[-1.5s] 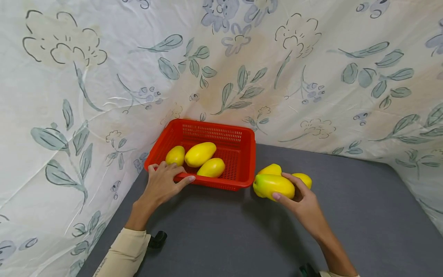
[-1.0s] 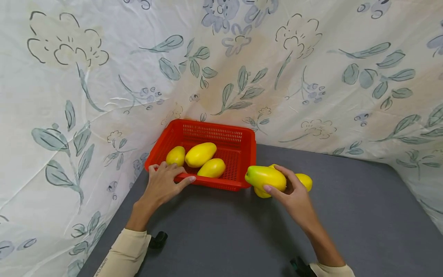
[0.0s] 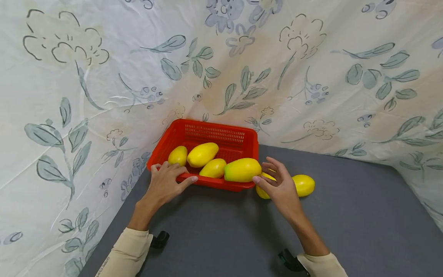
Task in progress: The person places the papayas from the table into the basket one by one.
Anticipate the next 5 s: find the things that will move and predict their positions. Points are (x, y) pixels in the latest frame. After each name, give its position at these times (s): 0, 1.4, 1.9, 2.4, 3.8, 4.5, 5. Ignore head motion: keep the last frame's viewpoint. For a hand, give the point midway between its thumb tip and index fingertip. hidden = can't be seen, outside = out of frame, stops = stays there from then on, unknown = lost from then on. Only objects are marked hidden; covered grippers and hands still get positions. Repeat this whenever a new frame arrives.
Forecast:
right hand: (262, 168) (279, 175) (291, 180) (301, 182) (306, 182) (307, 185) (310, 186)

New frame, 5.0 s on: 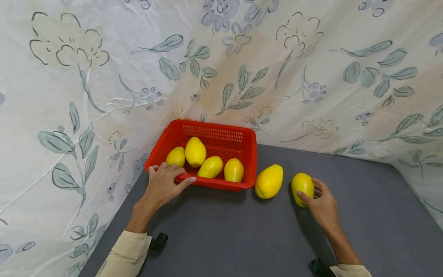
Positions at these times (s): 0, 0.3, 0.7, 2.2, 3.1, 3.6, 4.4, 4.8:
small yellow papaya: (302, 189) (304, 188) (304, 185) (285, 174) (266, 170) (257, 167) (221, 165) (221, 165)
right hand: (309, 185) (310, 184) (311, 182) (293, 170) (272, 167) (264, 164) (273, 168) (275, 171)

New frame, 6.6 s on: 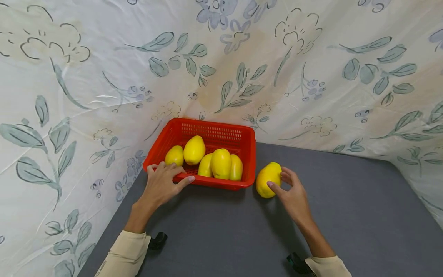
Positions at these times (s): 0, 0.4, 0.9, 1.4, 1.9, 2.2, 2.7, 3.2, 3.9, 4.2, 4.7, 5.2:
large yellow papaya: (269, 179) (269, 180) (271, 179) (272, 179) (272, 181) (272, 183) (274, 181) (277, 177) (276, 172) (274, 169) (269, 167) (263, 166)
right hand: (278, 174) (275, 174) (273, 177) (275, 178) (276, 180) (276, 181) (279, 180) (282, 177) (282, 171) (280, 170) (276, 168) (269, 166)

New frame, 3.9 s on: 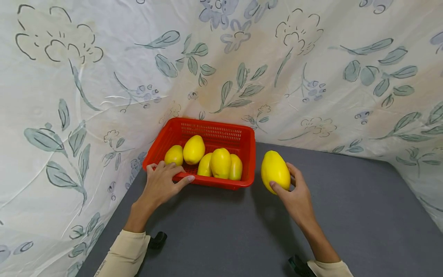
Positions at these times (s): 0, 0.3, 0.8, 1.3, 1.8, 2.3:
large yellow papaya: (276, 172) (273, 170) (269, 168) (262, 166) (256, 161) (236, 160)
right hand: (281, 172) (279, 171) (275, 169) (268, 167) (263, 163) (264, 164)

